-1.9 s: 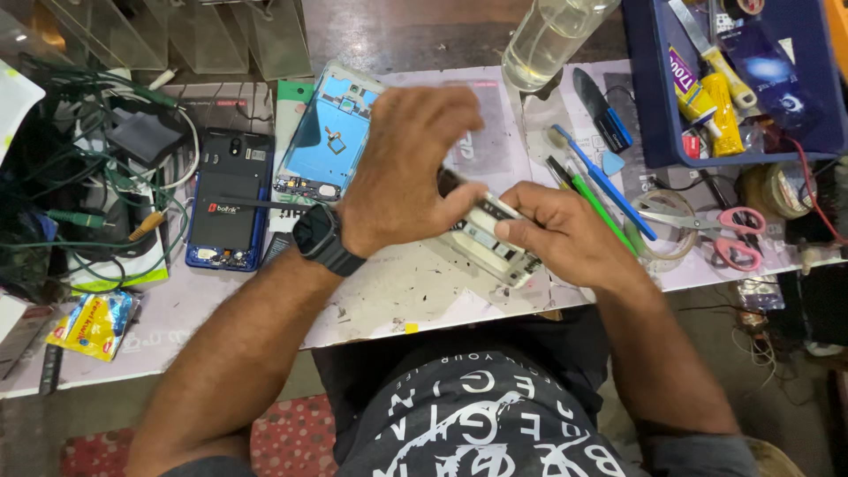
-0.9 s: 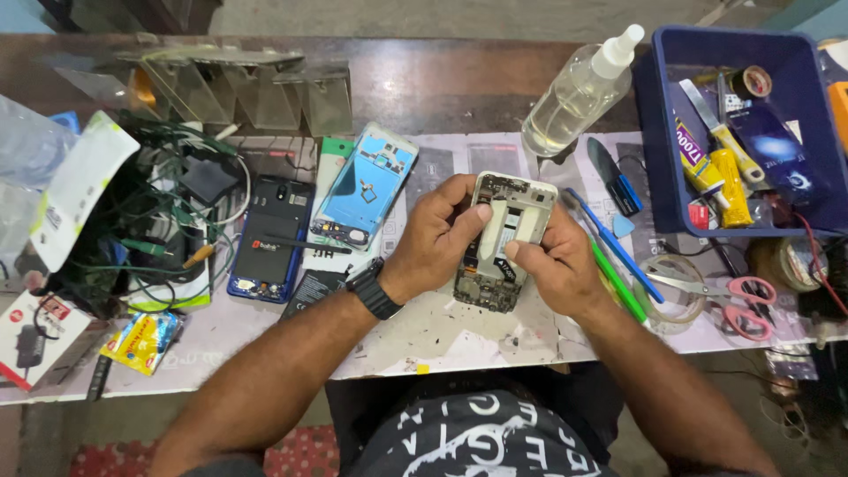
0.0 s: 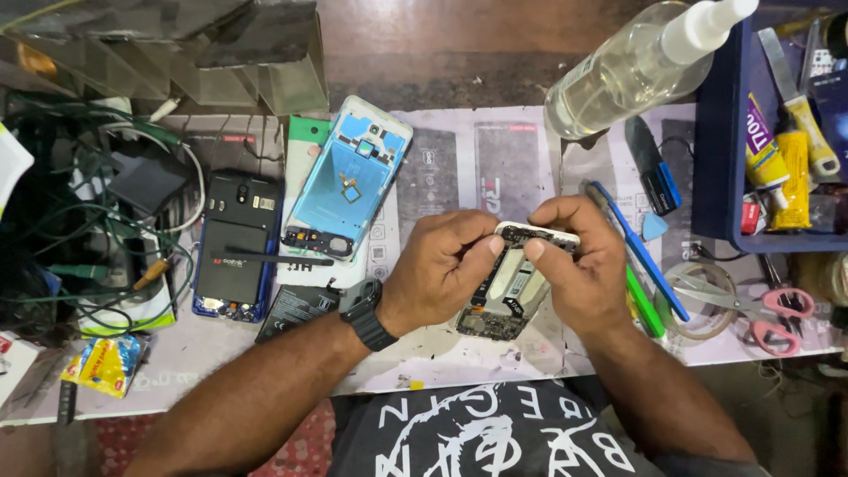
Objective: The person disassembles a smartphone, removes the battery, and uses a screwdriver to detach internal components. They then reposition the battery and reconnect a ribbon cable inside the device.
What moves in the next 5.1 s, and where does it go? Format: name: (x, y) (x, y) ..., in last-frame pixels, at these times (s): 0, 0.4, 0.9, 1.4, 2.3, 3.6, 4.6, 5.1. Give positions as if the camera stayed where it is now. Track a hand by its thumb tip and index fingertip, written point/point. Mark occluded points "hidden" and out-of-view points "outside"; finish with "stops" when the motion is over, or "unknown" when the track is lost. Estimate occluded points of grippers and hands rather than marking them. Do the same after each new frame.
opened white smartphone chassis: (514, 280) (511, 288) (508, 293) (501, 292) (491, 297) (490, 300) stops
left hand: (499, 241)/(503, 235) (496, 242)/(498, 247) (498, 251)/(492, 255) (493, 257)/(492, 256) (482, 258)/(481, 263) (479, 266)/(472, 267) (485, 267)/(470, 266) (484, 262)/(481, 265)
right hand: (530, 246)/(536, 221) (515, 247)/(527, 233) (516, 255)/(535, 238) (517, 266)/(526, 236) (500, 272)/(502, 251) (497, 275)/(498, 256) (511, 288)/(499, 258) (516, 275)/(499, 253)

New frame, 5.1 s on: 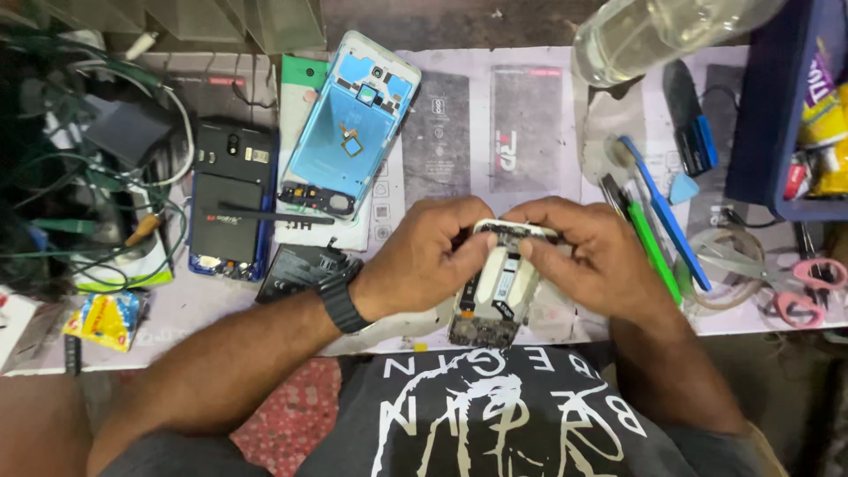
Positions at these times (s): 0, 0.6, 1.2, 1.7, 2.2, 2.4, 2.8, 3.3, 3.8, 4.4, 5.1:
opened white smartphone chassis: (501, 282) (530, 335) (537, 335) (539, 318) (561, 301) (553, 281) (515, 230) (501, 230) (515, 247) stops
left hand: (492, 239)/(488, 240) (529, 279)/(513, 274) (532, 259)/(541, 268) (517, 324)/(543, 286) (537, 297)/(493, 253) (505, 267)/(444, 192) (484, 232)/(474, 175) (474, 217)/(473, 175) (485, 231)/(479, 186) (203, 43)/(175, 19) (232, 71)/(203, 41)
right hand: (526, 249)/(509, 224) (566, 282)/(544, 271) (602, 283)/(575, 266) (588, 261)/(577, 248) (634, 239)/(641, 227) (638, 240)/(644, 226) (576, 264)/(586, 254) (572, 295)/(603, 271) (535, 302)/(545, 283) (344, 236)/(340, 218) (319, 210)/(329, 190)

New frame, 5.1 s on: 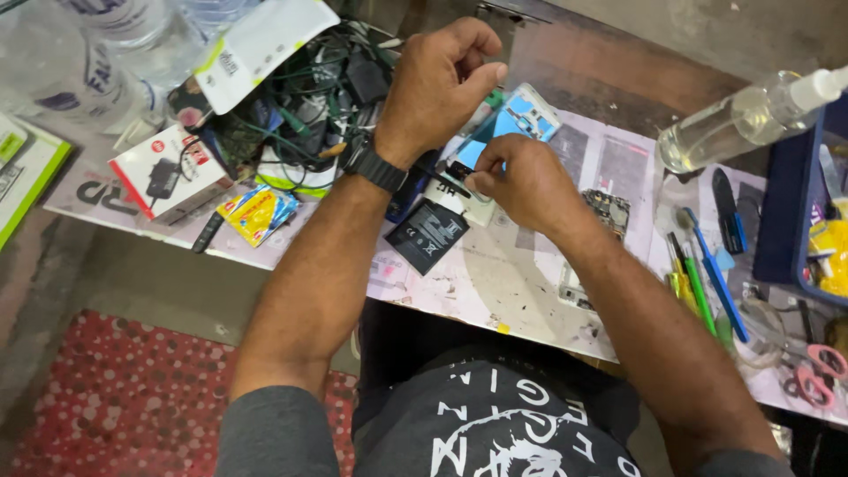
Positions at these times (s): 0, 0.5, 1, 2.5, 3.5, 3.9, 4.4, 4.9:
small black speaker module: (461, 172) (604, 214) (634, 242) (628, 242) (573, 291) (573, 289) (572, 284) (575, 280)
left hand: (502, 67)/(494, 49) (596, 185)/(588, 196) (619, 234)/(619, 228) (609, 230)/(604, 232) (548, 255)/(546, 247) (549, 257)/(551, 248) (548, 260)/(556, 247) (553, 282)/(552, 247)
right hand: (469, 184)/(480, 175) (600, 232)/(626, 225) (634, 261)/(669, 228) (618, 266)/(651, 240) (599, 309)/(600, 288) (596, 307)/(601, 289) stops

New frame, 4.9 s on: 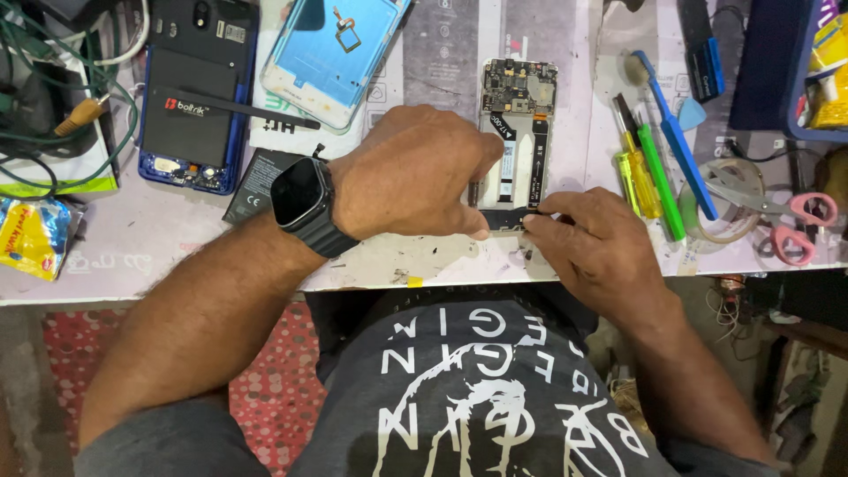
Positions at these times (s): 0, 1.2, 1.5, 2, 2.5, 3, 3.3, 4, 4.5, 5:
opened white smartphone chassis: (514, 146) (536, 143) (501, 126) (494, 125) (500, 120) (509, 119) (510, 121) (504, 143) stops
small black speaker module: (504, 219) (517, 213) (509, 201) (508, 202) (515, 197) (518, 200) (505, 200) stops
slim yellow-green screwdriver: (627, 180) (627, 180) (627, 180) (627, 180) (616, 176) (640, 179) (660, 176) (487, 40) (426, 17) (424, 16)
left hand: (474, 229)/(467, 179) (495, 218)/(473, 170) (497, 214)/(471, 184) (497, 212)/(472, 176) (502, 206)/(475, 173) (503, 205)/(486, 167) (540, 204)/(497, 162) outside outside outside
right hand: (531, 241)/(531, 223) (538, 236)/(544, 209) (543, 224)/(536, 198) (641, 229)/(661, 209) (619, 217)/(632, 207) (641, 220)/(659, 211) (659, 202)/(673, 186) (460, 55)/outside (391, 29)/outside (394, 32)/outside

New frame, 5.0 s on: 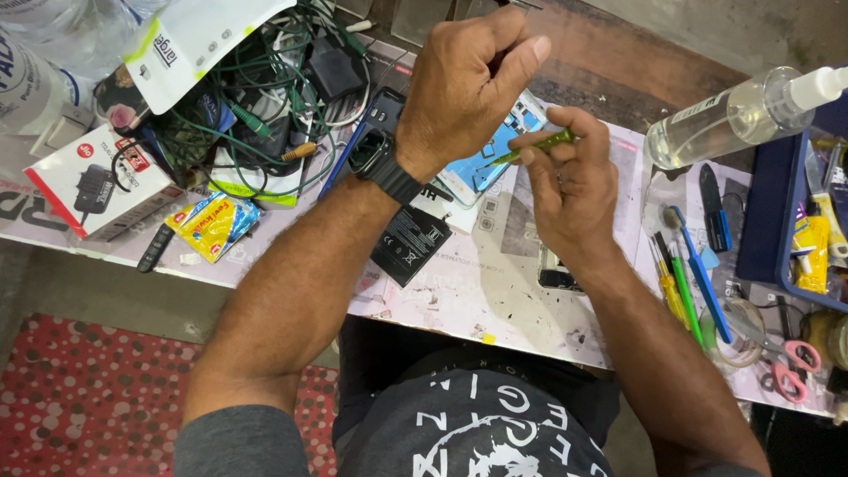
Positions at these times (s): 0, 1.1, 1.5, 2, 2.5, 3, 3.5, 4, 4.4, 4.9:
slim yellow-green screwdriver: (530, 148) (636, 194) (630, 197) (628, 197) (696, 224) (685, 228) (686, 228) (683, 228) (681, 229) (690, 238)
left hand: (544, 40)/(500, 64) (600, 204)/(611, 180) (597, 204)/(599, 186) (592, 204)/(599, 193) (593, 206)/(595, 199) (592, 208)/(593, 202) (594, 212)/(594, 203) (591, 209)/(592, 203) (590, 211)/(588, 205) (582, 217)/(587, 198)
right hand: (527, 151)/(554, 116) (668, 188)/(664, 180) (661, 191)/(659, 182) (655, 190)/(651, 182) (718, 228)/(763, 222) (701, 229)/(747, 226) (703, 229)/(749, 226) (694, 231)/(742, 228) (689, 230)/(738, 228) (704, 238)/(751, 233)

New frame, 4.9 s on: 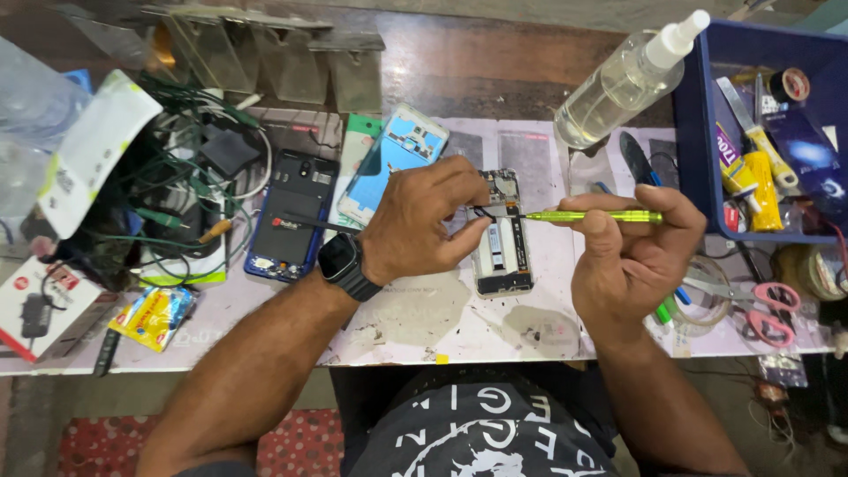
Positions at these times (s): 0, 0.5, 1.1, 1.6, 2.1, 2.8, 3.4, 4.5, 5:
opened white smartphone chassis: (501, 233) (480, 217) (479, 220) (481, 223) (480, 223) (487, 220) (498, 216) (496, 218) (486, 212)
small black speaker module: (504, 282) (497, 269) (496, 274) (494, 277) (493, 277) (505, 273) (516, 271) (508, 270) (502, 265)
slim yellow-green screwdriver: (587, 216) (594, 294) (574, 275) (557, 279) (556, 279) hidden hidden (539, 261) (527, 257)
left hand: (484, 221)/(480, 202) (464, 275)/(485, 282) (484, 292)/(482, 286) (481, 286)/(478, 286) (481, 286)/(481, 285) (483, 276)/(492, 274) stops
right hand: (598, 214)/(640, 199) (605, 302)/(652, 280) (580, 281)/(623, 251) (560, 286)/(597, 259) (560, 286)/(592, 259) (530, 281)/(526, 273) (551, 277)/(546, 250) (537, 267)/(548, 240) (531, 264)/(537, 236)

